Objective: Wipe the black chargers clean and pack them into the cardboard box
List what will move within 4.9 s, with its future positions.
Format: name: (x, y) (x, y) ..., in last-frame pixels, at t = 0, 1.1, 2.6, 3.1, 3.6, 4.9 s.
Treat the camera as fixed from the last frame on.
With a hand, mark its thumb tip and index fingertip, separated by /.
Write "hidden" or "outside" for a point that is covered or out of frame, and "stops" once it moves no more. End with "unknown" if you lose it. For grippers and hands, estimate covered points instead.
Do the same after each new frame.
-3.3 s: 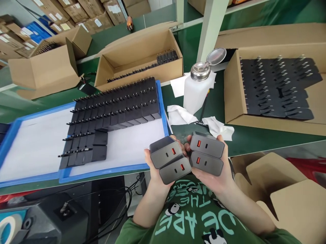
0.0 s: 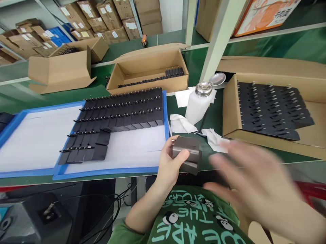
black charger: (187, 165) (218, 153) (203, 164) (177, 168) (198, 153) (208, 152)
black charger: (185, 148) (200, 142) (180, 161) (191, 171) (136, 152) (163, 158)
left hand: (189, 148)/(183, 139) (203, 153)/(200, 135) (201, 174)/(193, 147) (199, 206)/(187, 153) (113, 162)/(140, 136) (141, 163)/(166, 141)
right hand: (210, 183)/(205, 160) (220, 151)/(210, 136) (198, 151)/(194, 158) (188, 160)/(184, 154) (204, 155)/(211, 148) (199, 154)/(199, 143)

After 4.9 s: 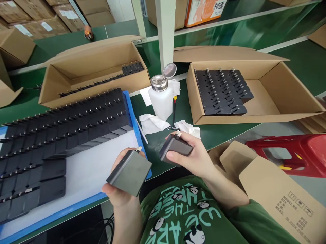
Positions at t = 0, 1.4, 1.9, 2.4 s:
black charger: (176, 148) (183, 149) (222, 120) (246, 101)
black charger: (129, 173) (131, 168) (137, 163) (120, 163)
left hand: (94, 195)/(133, 150) (102, 179)/(130, 150) (104, 169)/(132, 145) (89, 168)/(119, 146)
right hand: (166, 155)/(167, 142) (177, 149)/(169, 139) unknown

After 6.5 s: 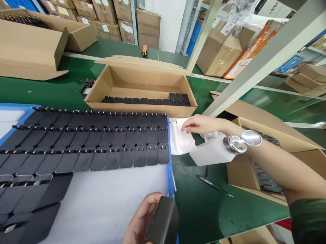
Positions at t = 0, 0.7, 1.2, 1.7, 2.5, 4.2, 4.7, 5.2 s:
black charger: hidden hidden (164, 228) (167, 231) outside outside outside outside
white wiping cloth: (181, 138) (181, 137) (183, 137) (294, 124) (241, 162) outside outside outside
right hand: (184, 130)/(185, 136) (185, 127)/(185, 131) (191, 121)/(195, 123) (290, 98)/(289, 101) (251, 165)/(246, 153) outside unknown

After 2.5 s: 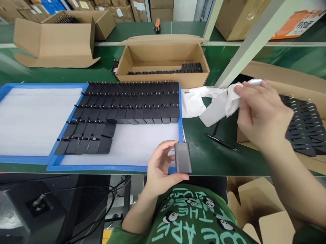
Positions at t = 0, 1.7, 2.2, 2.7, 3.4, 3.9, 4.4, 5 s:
black charger: (183, 158) (187, 171) (194, 167) (201, 163) (215, 159) (210, 167) (214, 162) (208, 166)
white wiping cloth: (234, 97) (197, 180) (202, 179) (205, 179) (237, 150) (214, 158) (201, 180) (220, 161)
left hand: (190, 180)/(177, 144) (183, 199)/(186, 153) unknown
right hand: (247, 103)/(237, 85) (206, 199)/(195, 170) unknown

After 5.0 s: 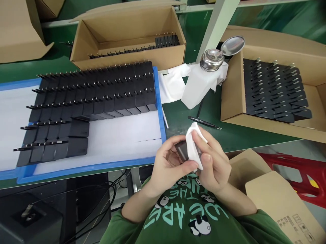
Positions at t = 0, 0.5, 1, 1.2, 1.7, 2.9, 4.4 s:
black charger: (183, 151) (175, 142) (173, 138) (176, 139) (189, 148) (185, 161) (183, 160)
white wiping cloth: (195, 144) (217, 145) (169, 140) (186, 149) hidden (223, 149) hidden
left hand: (197, 163)/(188, 138) (166, 131)/(179, 133) (168, 135)/(175, 132) (166, 133)/(178, 129) (179, 137)/(188, 133) (176, 134)/(194, 152) (174, 130)/(187, 149)
right hand: (206, 155)/(199, 134) (215, 140)/(217, 149) (181, 160)/(163, 149) (198, 166)/(184, 163) (204, 156)/(190, 147) (226, 150)/(235, 145) unknown

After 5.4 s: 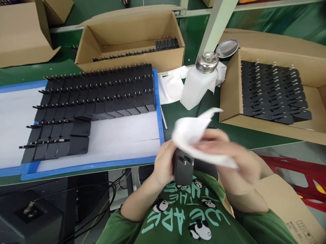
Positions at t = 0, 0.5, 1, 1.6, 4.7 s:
black charger: hidden hidden (179, 170) (251, 146) hidden
white wiping cloth: (196, 136) (191, 156) (222, 157) (289, 166) (112, 143)
row of black chargers: (46, 151) (46, 151) (46, 151) hidden (41, 159)
right hand: (216, 154)/(197, 148) (225, 163)/(206, 161) (232, 149)/(221, 150) (257, 161)/(263, 136) (56, 163)/(68, 145)

